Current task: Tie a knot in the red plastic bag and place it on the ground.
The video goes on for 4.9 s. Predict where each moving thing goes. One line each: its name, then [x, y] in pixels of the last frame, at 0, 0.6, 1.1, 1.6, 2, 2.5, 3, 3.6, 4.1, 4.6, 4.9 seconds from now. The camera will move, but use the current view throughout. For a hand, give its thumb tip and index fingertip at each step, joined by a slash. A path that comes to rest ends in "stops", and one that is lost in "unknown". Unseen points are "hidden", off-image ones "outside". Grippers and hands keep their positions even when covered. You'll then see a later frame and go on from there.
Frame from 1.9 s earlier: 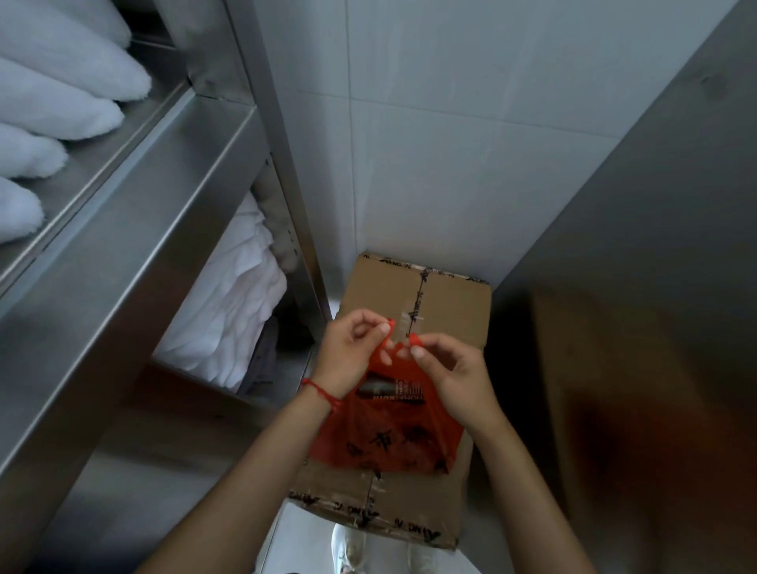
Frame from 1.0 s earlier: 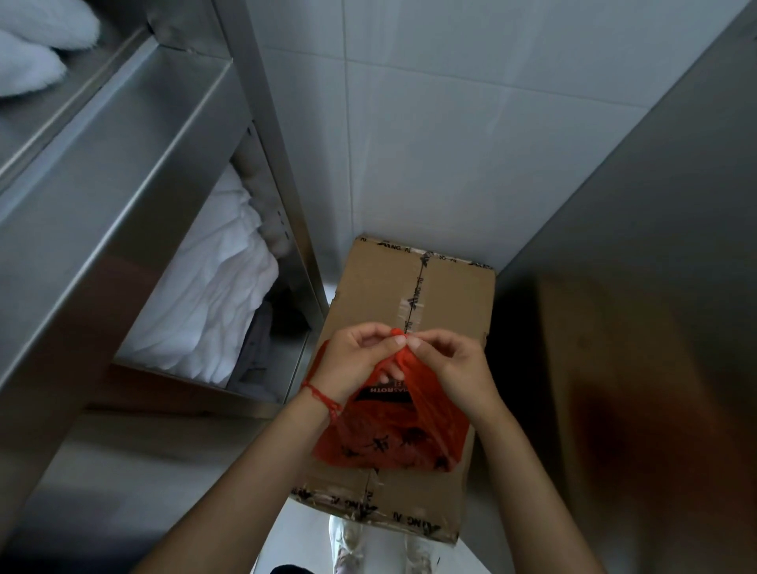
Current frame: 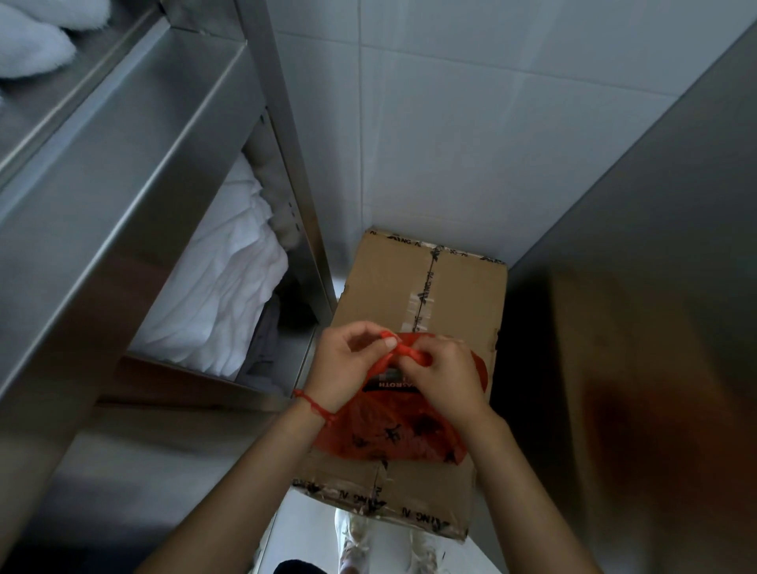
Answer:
red plastic bag: [394, 408] [393, 399] [391, 388] [394, 382] [393, 382] [385, 372] [386, 362] [385, 365] [381, 389] [380, 389] [385, 411]
left hand: [392, 340]/[396, 339] [371, 327]/[374, 332] [296, 372]/[297, 373] [303, 351]/[307, 356] [294, 362]/[297, 370] [367, 353]/[369, 352] [406, 339]/[411, 323] [383, 379]/[389, 367] [367, 451]/[382, 435] [351, 444]/[351, 434] [323, 454]/[327, 434]
right hand: [396, 353]/[411, 373] [424, 325]/[418, 326] [490, 367]/[486, 368] [495, 345]/[489, 347] [500, 354]/[494, 358] [405, 340]/[402, 336] [403, 336]/[402, 321] [384, 359]/[369, 379] [379, 401]/[352, 416] [378, 402]/[374, 403] [385, 418]/[383, 419]

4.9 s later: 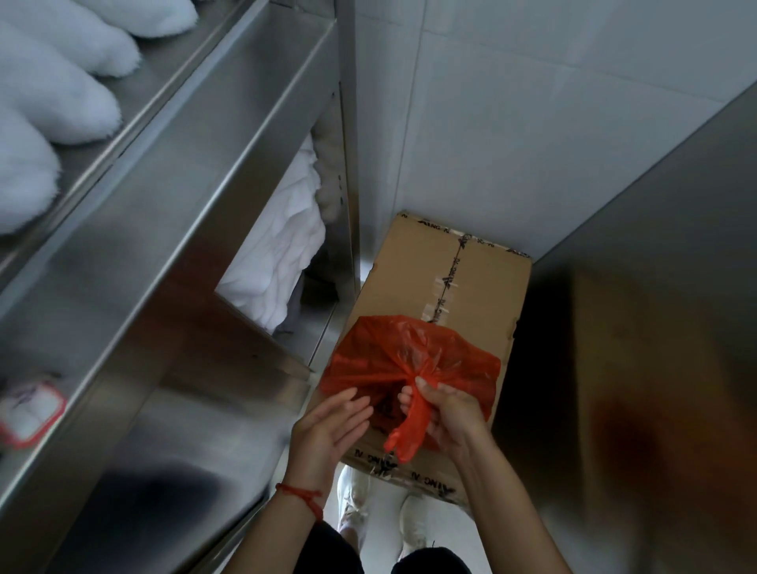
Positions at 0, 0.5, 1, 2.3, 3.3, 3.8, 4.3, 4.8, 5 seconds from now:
red plastic bag: [410, 376] [427, 511] outside hidden hidden hidden hidden hidden hidden
left hand: [353, 406]/[358, 390] [310, 554]/[324, 536] outside unknown
right hand: [410, 382]/[408, 383] [429, 506]/[427, 514] outside unknown

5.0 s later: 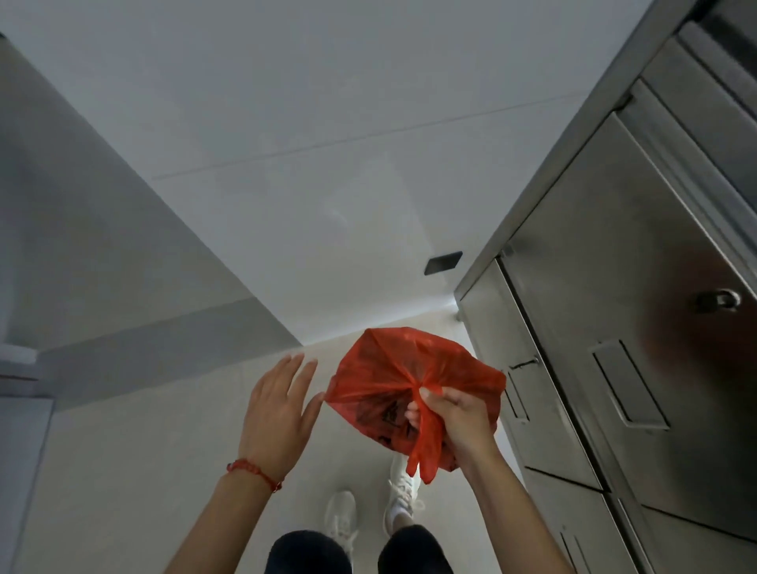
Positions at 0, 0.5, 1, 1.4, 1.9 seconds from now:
red plastic bag: [414, 393] [409, 351] [403, 351] [401, 349] [398, 339]
left hand: [324, 379]/[308, 378] [356, 344]/[342, 347] [365, 349]/[354, 351] [368, 351]/[359, 351] [367, 348]/[359, 346]
right hand: [418, 391]/[414, 398] [411, 353]/[409, 356] [406, 350]/[404, 353] [405, 346]/[404, 348] [404, 335]/[402, 336]

